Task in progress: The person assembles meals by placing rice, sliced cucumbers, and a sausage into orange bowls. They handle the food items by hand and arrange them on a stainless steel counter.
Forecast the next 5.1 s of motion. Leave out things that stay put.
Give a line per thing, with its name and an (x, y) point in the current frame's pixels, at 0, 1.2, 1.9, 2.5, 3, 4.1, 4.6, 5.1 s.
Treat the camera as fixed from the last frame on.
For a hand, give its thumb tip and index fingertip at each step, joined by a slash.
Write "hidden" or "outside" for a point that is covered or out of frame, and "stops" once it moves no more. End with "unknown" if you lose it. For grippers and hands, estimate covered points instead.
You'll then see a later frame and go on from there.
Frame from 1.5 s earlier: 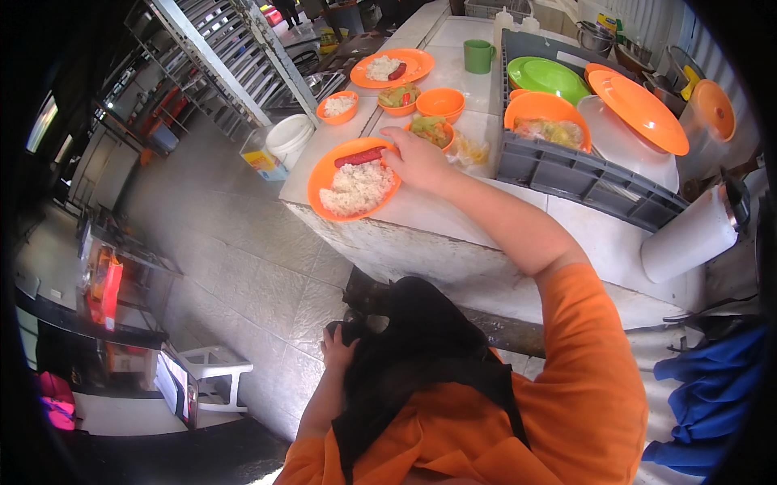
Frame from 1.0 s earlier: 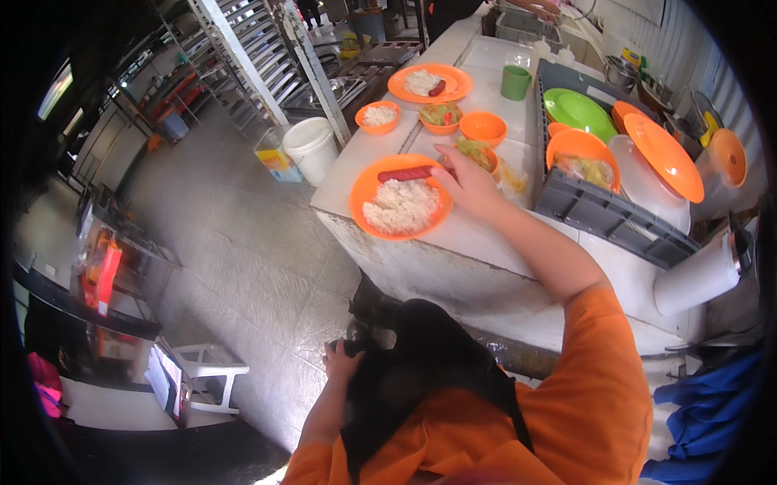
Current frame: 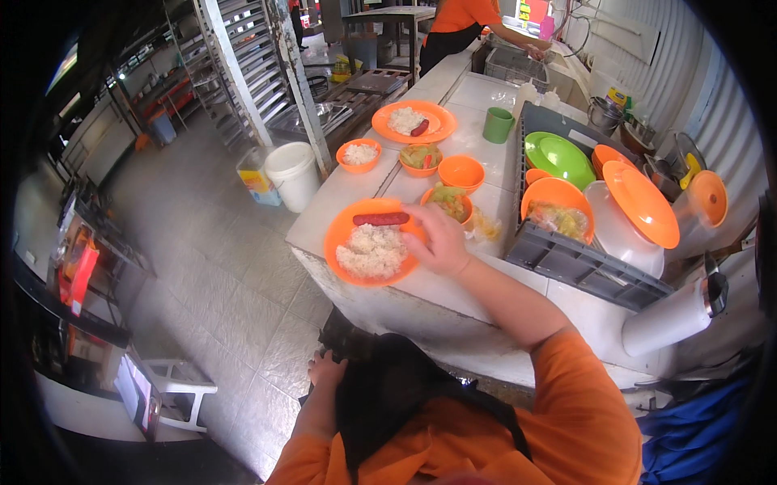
small orange bowl of cucumber salad: (447, 205) (447, 205) (447, 205) (450, 203) (448, 177) (343, 212) (344, 219) (344, 224)
left hand: (346, 361)/(328, 351) (329, 362)/(316, 355) unknown
right hand: (405, 234)/(406, 207) (460, 184)/(463, 172) (473, 187)/(477, 189) (474, 196)/(479, 195) (473, 165)/(480, 167) (358, 175)/(364, 165) (351, 214)/(359, 189) (349, 217)/(356, 191)

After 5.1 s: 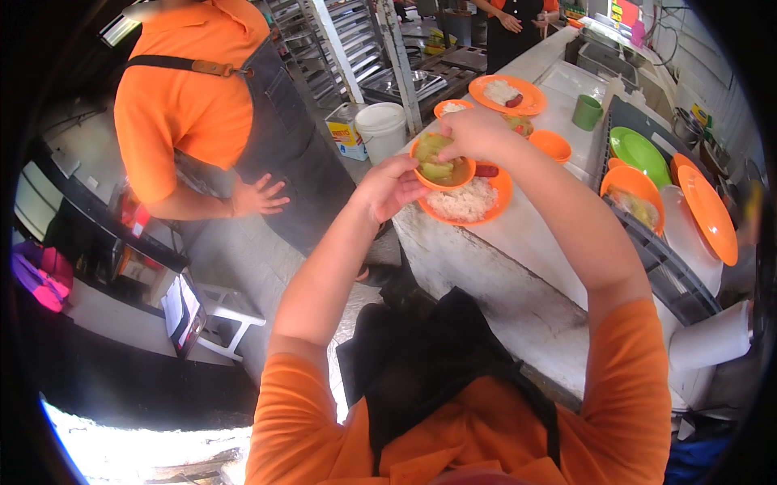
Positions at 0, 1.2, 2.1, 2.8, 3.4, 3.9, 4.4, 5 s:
small orange bowl of cucumber salad: (442, 161) (455, 158) (440, 161) (461, 164) (442, 156) (438, 159) (422, 151) (461, 141)
left hand: (415, 160)/(424, 159) (431, 150)/(435, 150) (424, 153)/(417, 147) (447, 151)/(437, 147) (415, 152)/(422, 154) (413, 156)/(420, 158) (395, 153)/(406, 153) (430, 140)/(441, 141)
right hand: (445, 160)/(455, 139) (458, 162)/(469, 140) (448, 168)/(457, 143) (467, 166)/(475, 143) (475, 162)/(466, 154) (470, 166)/(464, 160) (482, 164)/(473, 156) (505, 150)/(492, 155)

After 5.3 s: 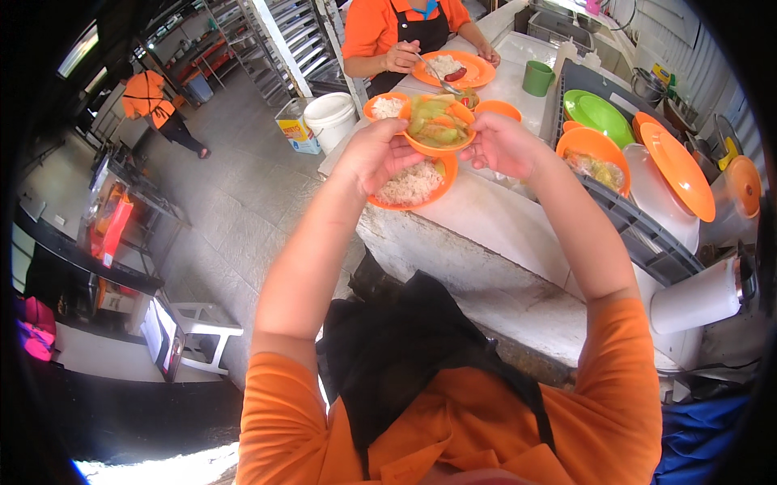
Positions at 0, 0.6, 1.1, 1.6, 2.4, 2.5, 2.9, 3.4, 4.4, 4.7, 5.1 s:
small orange bowl of cucumber salad: (437, 125) (488, 124) (476, 140) (465, 140) stops
pale green cucumber slice: hidden hidden hidden hidden hidden hidden (466, 117) (374, 149) hidden hidden hidden
left hand: (404, 120)/(416, 122) (336, 123)/(335, 116) (306, 225)/(306, 221) (357, 314)/(337, 300) stops
right hand: (469, 121)/(452, 127) (501, 137)/(491, 132) (485, 147)/(477, 142) (483, 148)/(482, 145) (487, 125)/(486, 125) (487, 124)/(488, 124) (471, 108)/(471, 107) (399, 129)/(380, 125) (445, 81)/(440, 79) (477, 112)/(476, 112) (476, 119)/(474, 121)

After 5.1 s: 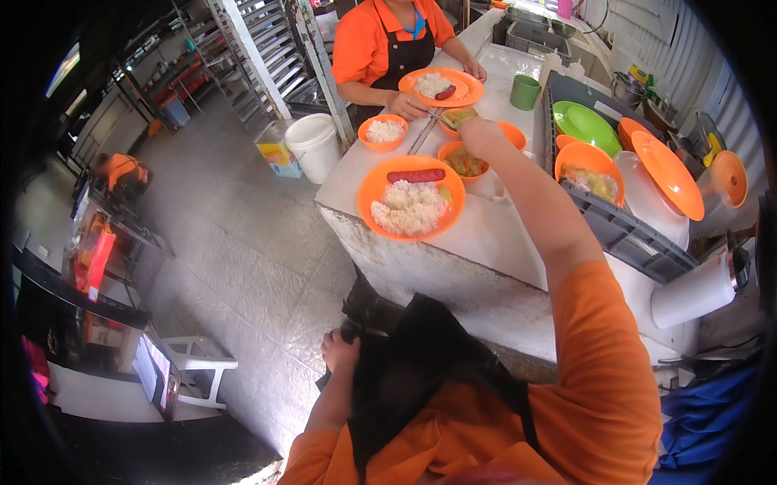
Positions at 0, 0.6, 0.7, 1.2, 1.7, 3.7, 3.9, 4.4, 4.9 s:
pale green cucumber slice: hidden hidden hidden (474, 146) (414, 158) (410, 191) stops
right hand: (471, 138)/(469, 139) (469, 142)/(466, 136) (470, 143)/(466, 136) (480, 133)/(477, 128) (424, 135)/(424, 130) unknown

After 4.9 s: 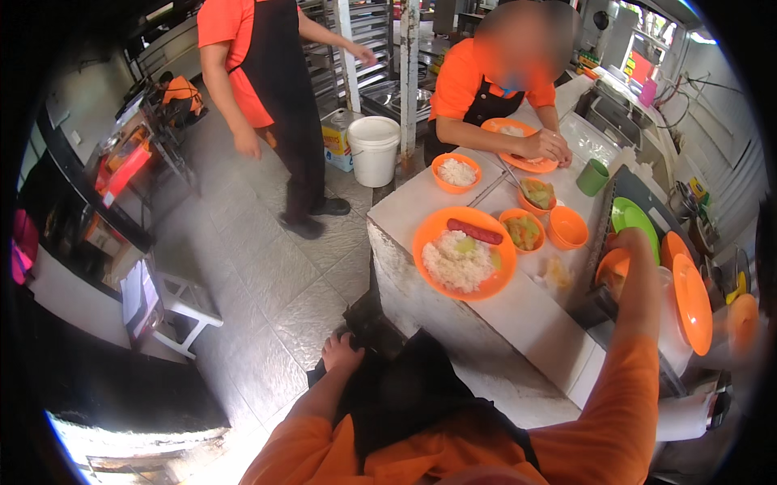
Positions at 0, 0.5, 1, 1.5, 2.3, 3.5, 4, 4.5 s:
empty orange plate: (692, 303) (692, 303) (692, 303) (691, 306) (713, 246) (692, 311) stops
brown piece of fried food: hidden hidden (631, 384) (605, 432) hidden hidden hidden hidden
left hand: (363, 350)/(347, 333) (311, 306)/(309, 300) (659, 272)/(652, 252) (678, 300)/(677, 294) (681, 241)/(681, 238) (671, 307)/(666, 299) (365, 333)/(359, 317) (343, 364)/(335, 349)
right hand: (610, 246)/(620, 243) (636, 211)/(642, 195) (624, 399)/(641, 375) (597, 446)/(614, 422) (701, 300)/(708, 295) (582, 389)/(592, 380) (538, 289)/(541, 278) (502, 238)/(502, 224)

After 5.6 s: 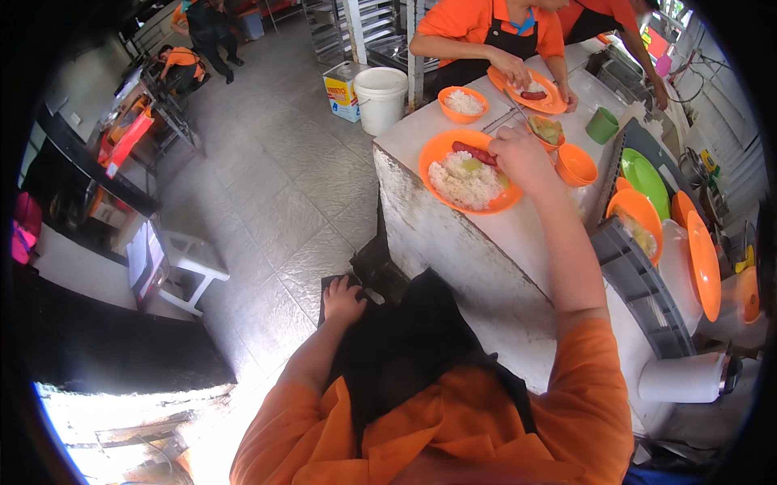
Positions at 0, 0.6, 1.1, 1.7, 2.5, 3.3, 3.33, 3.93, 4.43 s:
right hand: (502, 156)/(498, 154) (475, 152)/(473, 145) (475, 149)/(472, 146) (471, 165)/(466, 154) (486, 176)/(483, 164) (488, 177)/(482, 163) (486, 178)/(480, 163) (488, 189)/(478, 178) (486, 178)/(479, 171)

